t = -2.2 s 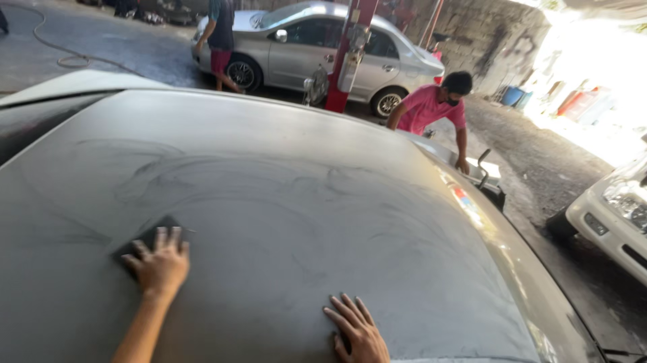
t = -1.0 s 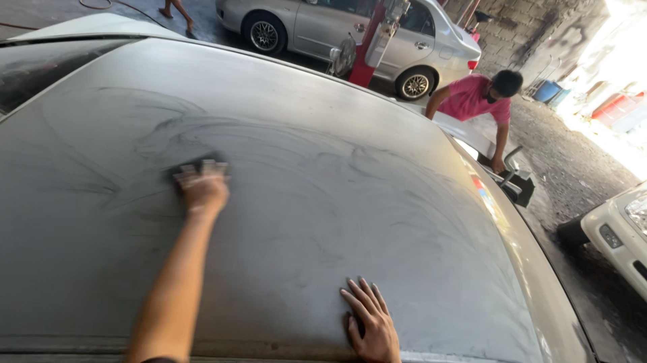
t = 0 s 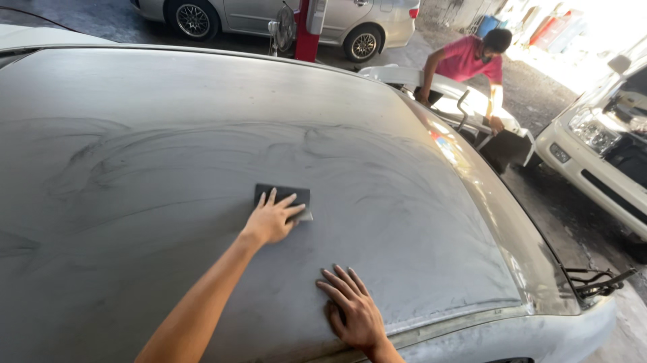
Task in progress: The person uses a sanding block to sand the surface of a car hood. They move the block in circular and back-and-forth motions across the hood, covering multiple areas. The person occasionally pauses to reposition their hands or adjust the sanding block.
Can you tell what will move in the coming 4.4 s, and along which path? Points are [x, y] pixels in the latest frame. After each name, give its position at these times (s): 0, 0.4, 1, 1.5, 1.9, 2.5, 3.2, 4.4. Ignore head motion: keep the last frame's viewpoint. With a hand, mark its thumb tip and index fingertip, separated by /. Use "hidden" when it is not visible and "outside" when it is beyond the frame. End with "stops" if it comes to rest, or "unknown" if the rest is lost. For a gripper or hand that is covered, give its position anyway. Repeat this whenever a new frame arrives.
dark gray sandpaper pad: [283, 202] [118, 201] [100, 208] [201, 172] [317, 186] [287, 230] [322, 248] [324, 201]
left hand: [299, 222]/[303, 203] [170, 200]/[157, 179] [143, 196]/[124, 181] [235, 170]/[223, 156] [333, 206]/[336, 187] [287, 244]/[288, 234] [305, 259]/[275, 218] [302, 267]/[301, 240]
right hand: [331, 306]/[320, 281] [331, 308]/[318, 283] [330, 310]/[318, 285] [332, 313]/[317, 287] [332, 314]/[318, 287] [326, 297]/[334, 263] [330, 269]/[328, 246] [320, 222]/[305, 206]

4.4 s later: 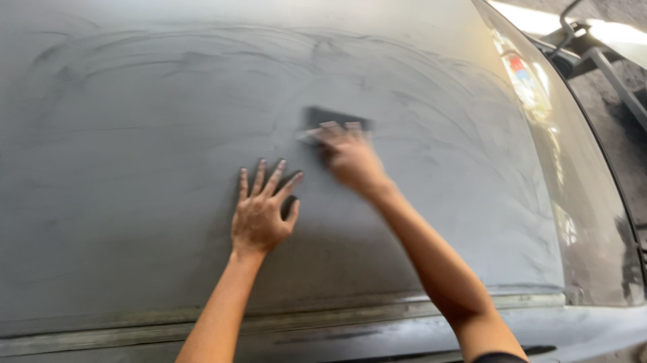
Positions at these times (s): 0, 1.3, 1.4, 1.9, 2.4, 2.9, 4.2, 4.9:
dark gray sandpaper pad: [337, 126] [330, 84] [415, 75] [395, 76] [335, 116] [298, 106] [323, 147] [324, 195]
left hand: [297, 203]/[299, 173] [288, 203]/[294, 174] [289, 204]/[295, 175] [287, 203]/[294, 174] [287, 203]/[294, 174] [288, 200]/[295, 172] [296, 194]/[298, 166] [336, 216]/[349, 188]
right hand: [330, 152]/[313, 131] [326, 104]/[311, 82] [396, 85]/[393, 63] [381, 90]/[369, 67] [325, 138]/[318, 114] [297, 132]/[284, 109] [323, 169]/[324, 148] [350, 219]/[346, 214]

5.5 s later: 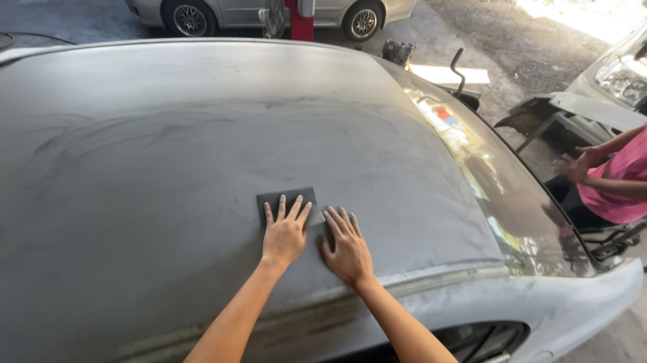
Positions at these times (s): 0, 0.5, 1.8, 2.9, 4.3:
dark gray sandpaper pad: [287, 207] [273, 185] [269, 144] [257, 157] [178, 160]
left hand: [305, 227]/[307, 203] [288, 205]/[290, 187] [292, 151]/[285, 142] [284, 169]/[278, 155] [212, 156]/[199, 146]
right hand: [323, 237]/[328, 210] [330, 243]/[334, 215] [335, 245]/[336, 217] stops

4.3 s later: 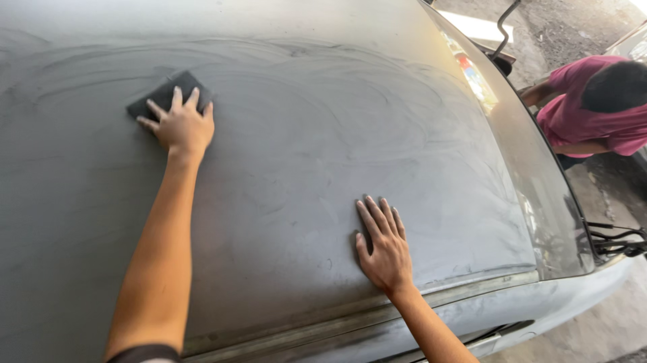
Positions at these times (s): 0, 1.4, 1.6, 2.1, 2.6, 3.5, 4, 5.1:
dark gray sandpaper pad: [169, 102] [292, 176] [128, 125] [203, 155] [214, 162] [100, 152] [244, 173] [180, 146]
left hand: [214, 102]/[196, 86] [309, 204]/[313, 182] [176, 125]/[165, 115] [243, 169]/[238, 153] [243, 185]/[240, 159] [148, 156]/[121, 132] [275, 185]/[270, 158] [213, 171]/[213, 148]
right hand: [361, 234]/[363, 200] [358, 227]/[361, 195] [358, 224]/[360, 194] [313, 229]/[309, 199] [265, 242]/[258, 209] [269, 246]/[259, 215] [274, 245]/[270, 220] [269, 246]/[258, 215]

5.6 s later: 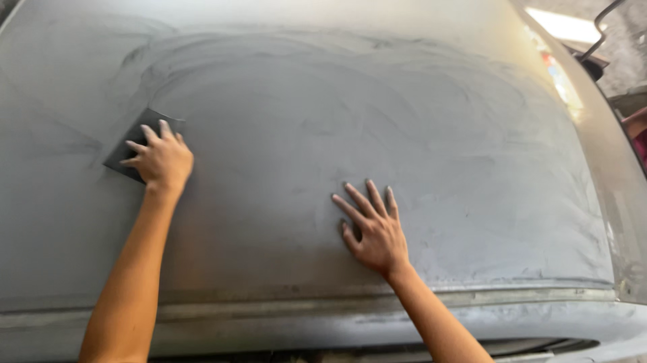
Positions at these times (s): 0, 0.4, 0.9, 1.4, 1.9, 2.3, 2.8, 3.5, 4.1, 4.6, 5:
dark gray sandpaper pad: [145, 145] [316, 98] [331, 98] [169, 121] [115, 119] [325, 120] [328, 103] [302, 133] [300, 136] [200, 166] [129, 120]
left hand: [190, 134]/[170, 115] [336, 115]/[339, 99] [352, 113]/[356, 103] [205, 115]/[188, 100] [153, 103]/[140, 94] [331, 143]/[342, 130] [349, 123]/[351, 113] [307, 157]/[319, 146] [305, 160]/[317, 144] [227, 188]/[226, 163] [171, 123]/[162, 105]

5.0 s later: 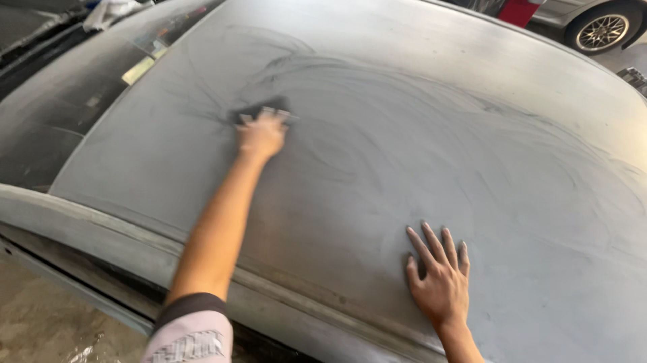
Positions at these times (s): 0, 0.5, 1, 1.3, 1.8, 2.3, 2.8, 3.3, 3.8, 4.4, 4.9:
dark gray sandpaper pad: [262, 113] [373, 139] [439, 167] [315, 85] [400, 116] [391, 180] [324, 162] [349, 150] [358, 172] [450, 273] [609, 332]
left hand: [290, 125]/[289, 109] [382, 167]/[389, 152] [446, 189]/[456, 177] [343, 93]/[336, 82] [423, 133]/[418, 128] [391, 211]/[402, 198] [343, 192]/[346, 175] [366, 179]/[369, 160] [379, 194]/[379, 175] [422, 300]/[423, 278] [439, 309]/[461, 294]
right hand: [413, 259]/[413, 228] [413, 260]/[414, 227] [417, 264]/[417, 232] [417, 267]/[418, 235] [414, 262]/[415, 230] [413, 258]/[415, 227] [412, 256]/[414, 224] [415, 253]/[422, 221] [415, 249]/[429, 218] [453, 288]/[442, 258] [598, 347]/[593, 302]

